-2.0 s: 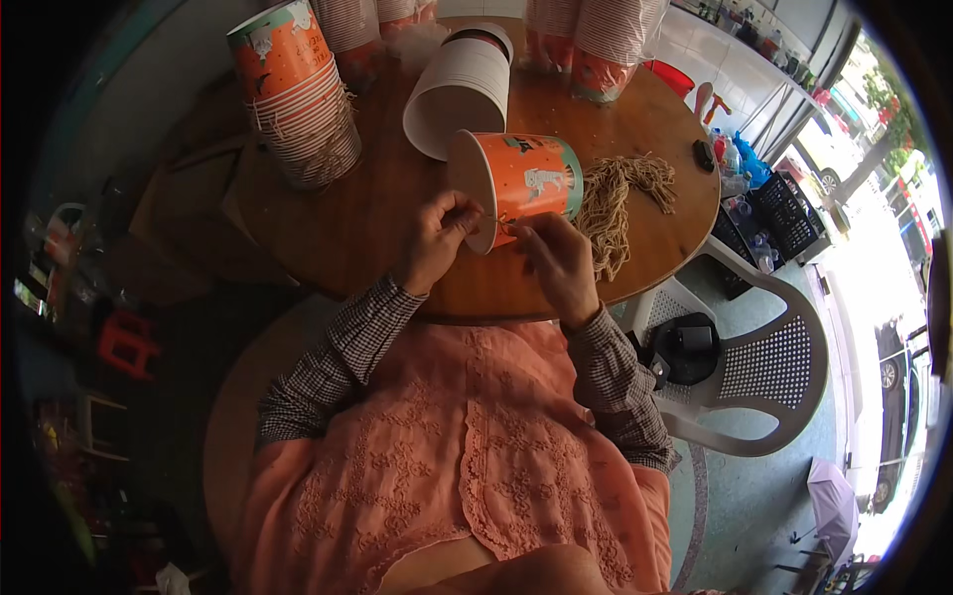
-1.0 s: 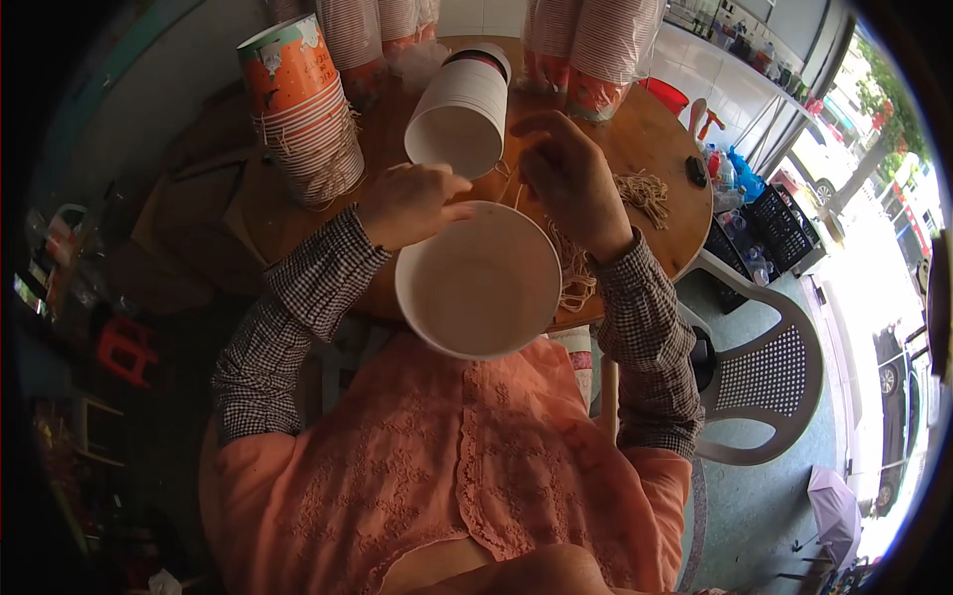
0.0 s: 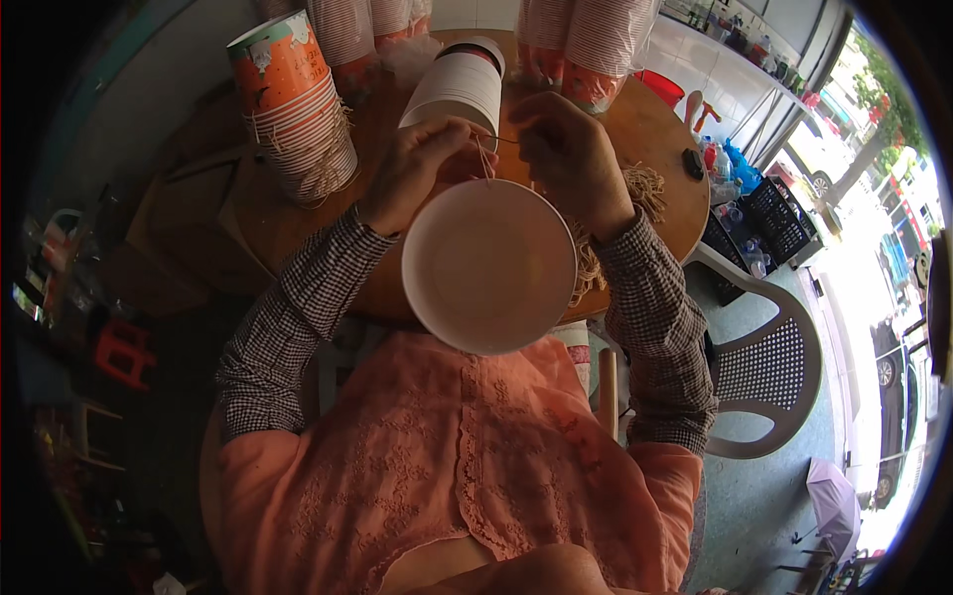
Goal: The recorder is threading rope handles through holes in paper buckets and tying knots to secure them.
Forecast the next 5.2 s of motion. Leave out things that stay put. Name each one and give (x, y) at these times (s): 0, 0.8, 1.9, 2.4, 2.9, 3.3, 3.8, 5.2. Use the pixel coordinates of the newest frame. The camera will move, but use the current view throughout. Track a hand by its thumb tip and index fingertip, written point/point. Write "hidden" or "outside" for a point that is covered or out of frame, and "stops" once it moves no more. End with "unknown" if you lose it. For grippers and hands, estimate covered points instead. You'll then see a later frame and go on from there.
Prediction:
orange paper bucket: (488, 266) (501, 249) (440, 213) (440, 213) (440, 213) (440, 213) (440, 213) (452, 218)
tan rope handle: (490, 146) (499, 158) hidden (492, 221) (493, 240) (496, 241) (499, 241) (498, 192)
left hand: (468, 126)/(487, 139) (506, 145)/(507, 144) (477, 221)/(490, 207) (482, 306)/(476, 305) (475, 315)/(468, 310) (479, 304)/(471, 310) (479, 309)/(473, 307) (463, 247)/(469, 227)
right hand: (529, 135)/(518, 121) (515, 77)/(501, 70) (544, 227)/(529, 217) (546, 262)/(539, 242) (487, 318)/(485, 310) (493, 318)/(494, 312) (490, 321)/(494, 307) (498, 251)/(501, 247)

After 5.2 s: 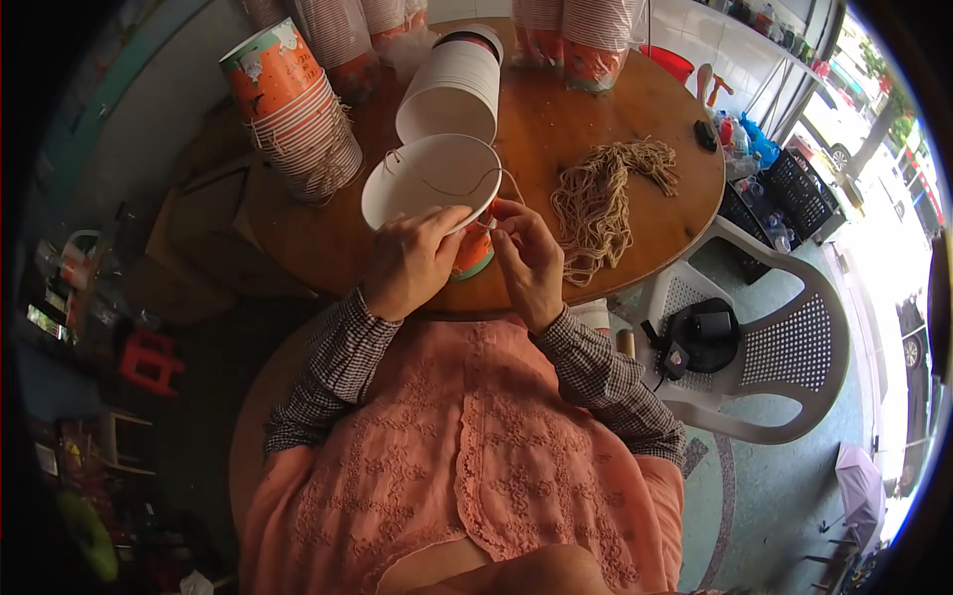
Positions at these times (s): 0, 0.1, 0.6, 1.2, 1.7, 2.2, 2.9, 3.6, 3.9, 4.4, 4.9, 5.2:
orange paper bucket: (436, 199) (437, 199) (442, 197) (452, 202) (440, 204) (473, 225) stops
tan rope handle: (493, 173) (493, 173) (497, 174) (457, 193) (472, 209) (472, 197) (493, 186) (511, 188) (517, 218) (512, 210) (508, 194) (505, 204)
left hand: (460, 230)/(465, 209) (459, 230)/(469, 208) (467, 230)/(474, 211) (481, 239)/(475, 230) (474, 201)/(471, 201) (495, 223)/(481, 194) (503, 225)/(508, 218) (506, 227)/(509, 229) (506, 222)/(510, 224) (496, 216)/(500, 216) (504, 227)/(513, 209) (497, 220)/(503, 205)
right hand: (497, 232)/(501, 228) (495, 234)/(500, 230) (487, 236)/(496, 225) (496, 189)/(493, 179) (491, 221)/(487, 206) (500, 211)/(501, 196) (505, 182)/(504, 171) (547, 169)/(539, 149) (532, 228)/(532, 210) (560, 208)/(561, 201) (520, 225)/(521, 215) (517, 233)/(511, 211)

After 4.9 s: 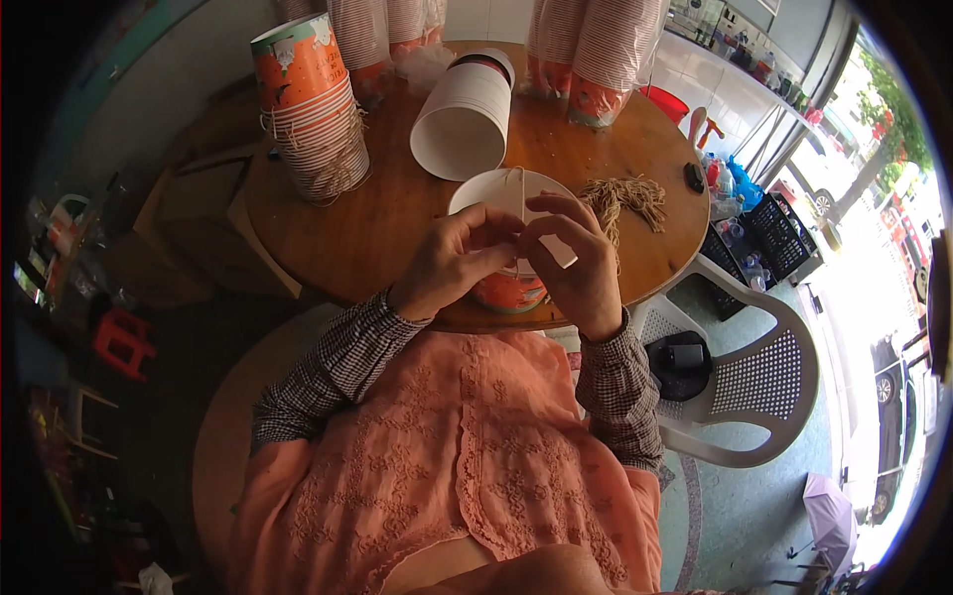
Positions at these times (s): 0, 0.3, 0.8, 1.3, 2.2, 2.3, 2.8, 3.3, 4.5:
tan rope handle: (523, 216) (518, 224) (522, 219) (515, 221) (513, 225) (507, 222) (511, 223) (527, 225) (530, 236)
left hand: (515, 245)/(524, 229) (510, 238)/(516, 225) (506, 236)/(509, 226) (501, 234)/(503, 226) (510, 241)/(516, 239) (509, 238)/(516, 240) (515, 238)/(521, 239) (523, 254)/(529, 246) (507, 279)/(508, 274)
right hand: (531, 245)/(533, 236) (526, 252)/(522, 231) (523, 255)/(530, 244) (525, 258)/(525, 248) (527, 254)/(528, 241) (522, 255)/(527, 237) (529, 256)/(526, 240) (544, 248)/(545, 239) (547, 225)/(550, 223)

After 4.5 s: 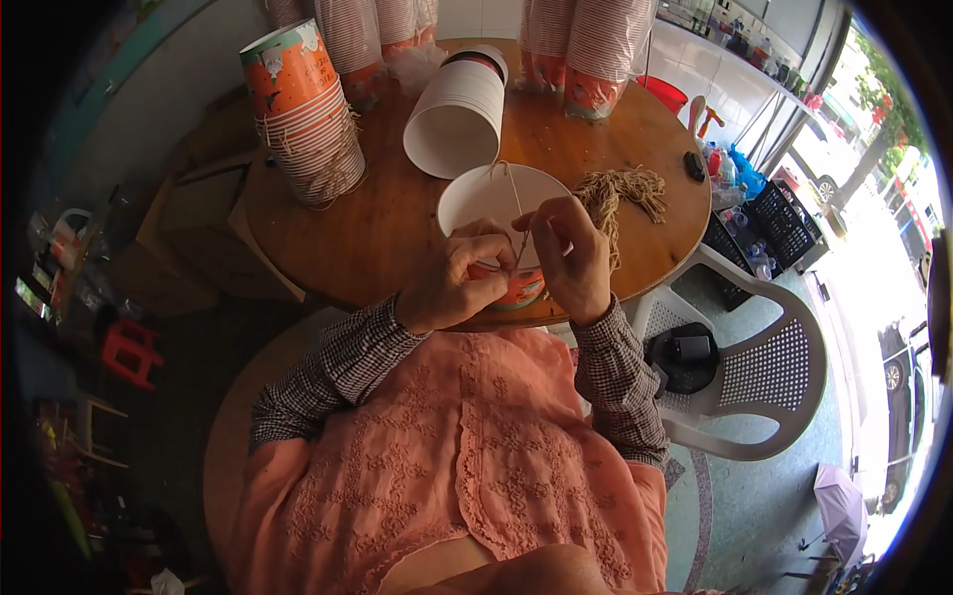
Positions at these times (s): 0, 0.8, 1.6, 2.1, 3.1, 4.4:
orange paper bucket: (505, 232) (497, 231) (500, 236) (511, 233) (497, 225) (427, 93)
tan rope handle: (524, 232) (515, 222) (534, 231) (547, 242) (542, 235) hidden
left hand: (502, 277)/(503, 272) (504, 229)/(504, 220) (488, 258)/(484, 258) (493, 263)/(491, 261) (485, 262)/(480, 252) (359, 105)/(361, 99)
right hand: (541, 221)/(543, 218) (528, 217)/(533, 213) (577, 178)/(586, 175) (607, 175)/(611, 175) (576, 208)/(572, 223) (531, 231)/(525, 185)

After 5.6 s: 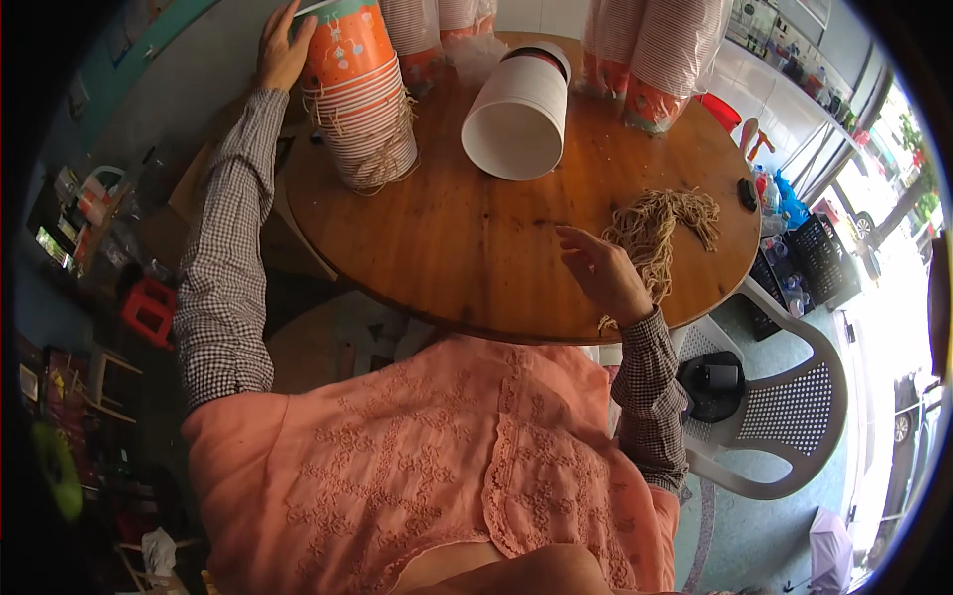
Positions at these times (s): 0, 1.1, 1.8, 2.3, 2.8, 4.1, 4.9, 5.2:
orange paper bucket: (514, 137) (514, 143) (531, 221) (504, 212) (492, 210) (502, 209) stops
tan rope handle: hidden hidden hidden (590, 268) (587, 219) (612, 257) (602, 261) (603, 264)
left hand: (311, 23)/(300, 3) (475, 152)/(463, 150) (492, 263)/(495, 236) (504, 246)/(513, 233) (510, 242)/(519, 226) (518, 271)/(515, 270) (517, 287)/(516, 283) (511, 293)/(516, 287)
right hand: (572, 255)/(566, 228) (552, 161)/(564, 164) (603, 197)/(603, 183) (603, 252)/(606, 253) (601, 221)/(599, 223) (536, 288)/(535, 275) (542, 298)/(544, 288) (538, 300)/(541, 291)

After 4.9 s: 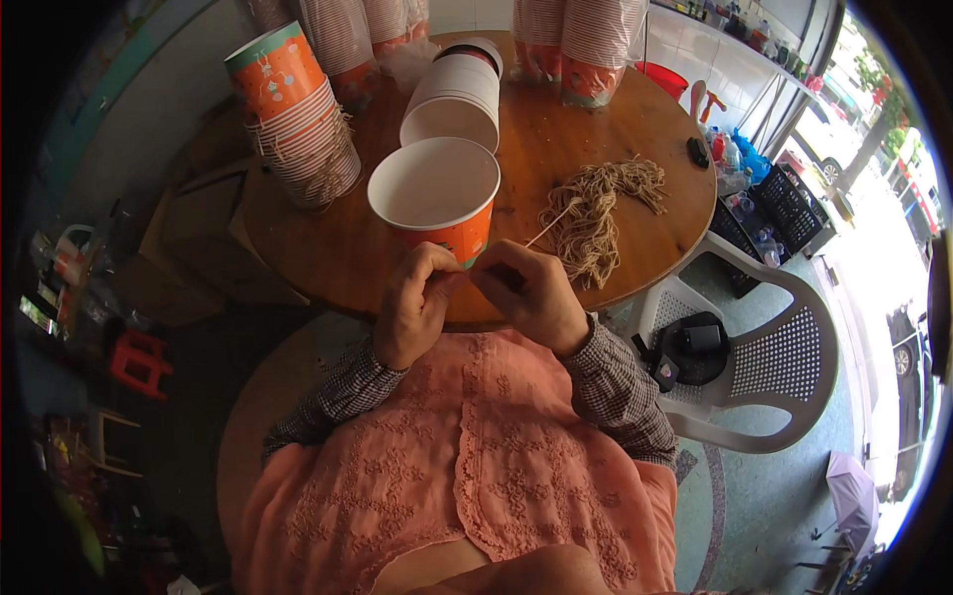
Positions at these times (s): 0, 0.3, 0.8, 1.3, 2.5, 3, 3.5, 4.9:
tan rope handle: (539, 235) (542, 238) (541, 240) (551, 238) (573, 212) (523, 244) (527, 240) (562, 242)
pile of tan ropes: (597, 210) (597, 210) (597, 210) (597, 210) (618, 197) (615, 204) stops
left hand: (460, 273)/(457, 269) (456, 280)/(457, 273) (456, 286)/(458, 281) (464, 272)/(470, 269) (321, 582)/(349, 581) (297, 541)/(331, 548) (496, 207)/(478, 195) (469, 243)/(483, 217)
right hand: (483, 280)/(485, 270) (482, 284)/(485, 274) (482, 289)/(485, 283) (495, 275)/(497, 273) (581, 212)/(580, 212) (527, 247)/(527, 250) (531, 239)/(530, 244) (509, 240)/(503, 243)

